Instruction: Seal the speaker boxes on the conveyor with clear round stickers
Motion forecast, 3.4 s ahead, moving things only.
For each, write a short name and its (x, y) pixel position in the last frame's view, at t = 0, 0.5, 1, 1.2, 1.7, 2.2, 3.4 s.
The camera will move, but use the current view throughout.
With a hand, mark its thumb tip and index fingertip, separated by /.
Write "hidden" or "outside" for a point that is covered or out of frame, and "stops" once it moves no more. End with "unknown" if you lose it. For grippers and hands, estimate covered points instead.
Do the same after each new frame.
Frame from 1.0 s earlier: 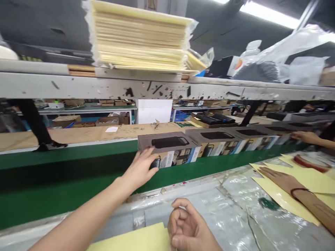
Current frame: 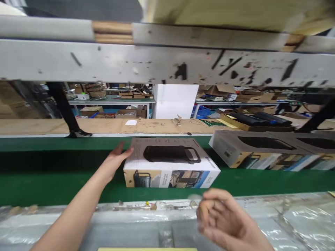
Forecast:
printed speaker box: (170, 162) (158, 164) (150, 166) (149, 165) (147, 166) (149, 164) (145, 162)
clear round sticker: (195, 202) (147, 160) (122, 138) (122, 138) (112, 142) hidden (188, 147)
left hand: (134, 150)/(127, 144) (133, 161)/(134, 148) (128, 162)/(131, 149) (127, 162)/(130, 149) (123, 163)/(126, 151) (123, 160)/(122, 146) (181, 145)/(187, 148)
right hand: (203, 222)/(201, 197) (123, 148)/(127, 136) (122, 149)/(122, 139) (122, 149)/(120, 139) (125, 155)/(112, 144) (151, 140)/(144, 125) (184, 146)/(190, 142)

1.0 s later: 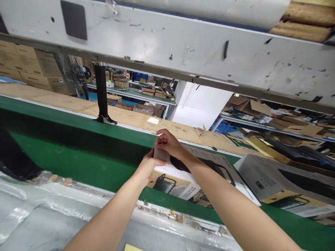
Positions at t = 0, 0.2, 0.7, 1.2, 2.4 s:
printed speaker box: (199, 177) (198, 176) (192, 175) (181, 170) (175, 166)
clear round sticker: (159, 135) (157, 135) (147, 136) hidden (229, 164)
left hand: (166, 163)/(164, 149) (165, 163)/(163, 149) (159, 162)/(159, 150) (160, 159)/(155, 143) (218, 159)/(227, 165)
right hand: (157, 147)/(158, 136) (155, 147)/(155, 136) (157, 153)/(147, 138) (187, 145)/(182, 127) (227, 163)/(232, 160)

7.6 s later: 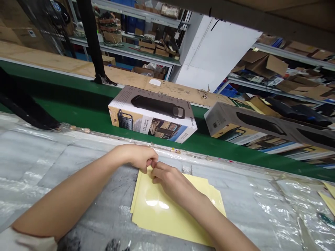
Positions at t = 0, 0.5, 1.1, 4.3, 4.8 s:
yellow sticker sheets: (177, 206) (177, 205) (176, 204) (170, 179) (163, 176)
right hand: (159, 175)/(151, 183) (157, 177)/(148, 182) (159, 178)/(147, 178) (176, 183)/(174, 169) (241, 171)/(256, 154)

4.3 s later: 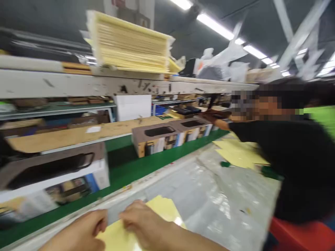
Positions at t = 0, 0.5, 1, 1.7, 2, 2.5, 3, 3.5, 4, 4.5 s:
printed speaker box: (157, 137) (157, 137) (156, 136) (147, 146) (145, 146) (142, 146) (140, 146) (138, 149) (137, 149) (133, 151)
yellow sticker sheets: (144, 227) (135, 231) (143, 225) stops
clear round sticker: hidden (160, 158) (165, 159) (148, 143) hidden hidden hidden hidden hidden (161, 133)
clear round sticker: hidden hidden hidden (144, 170) (118, 151) (111, 150) (109, 150) hidden hidden hidden
right hand: (124, 234)/(112, 222) (159, 179)/(163, 160) (166, 181)/(171, 162) (147, 163)/(150, 145) (119, 146)/(114, 131) (110, 148)/(102, 134) (111, 146)/(100, 135) (107, 151)/(90, 149) (126, 138)/(119, 128) (162, 129)/(163, 129)

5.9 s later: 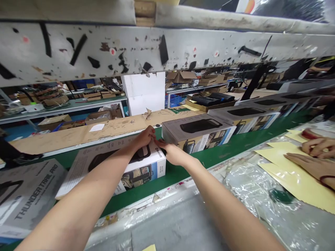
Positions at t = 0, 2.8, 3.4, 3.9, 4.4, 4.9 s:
printed speaker box: (115, 169) hidden hidden (98, 157) stops
yellow sticker sheets: (149, 248) (149, 248) (149, 248) (149, 248) outside outside

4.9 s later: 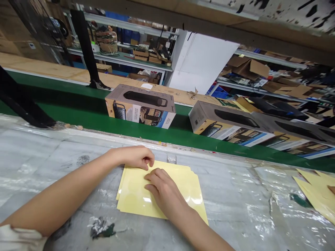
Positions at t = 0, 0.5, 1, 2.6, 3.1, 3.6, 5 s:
printed speaker box: (231, 125) (231, 125) (231, 125) (231, 125) (231, 125) (231, 125) (210, 120)
yellow sticker sheets: (160, 191) (160, 191) (160, 190) (183, 169) (183, 169) hidden (182, 153)
right hand: (150, 184)/(144, 184) (153, 186)/(154, 189) (135, 183)/(124, 184) unknown

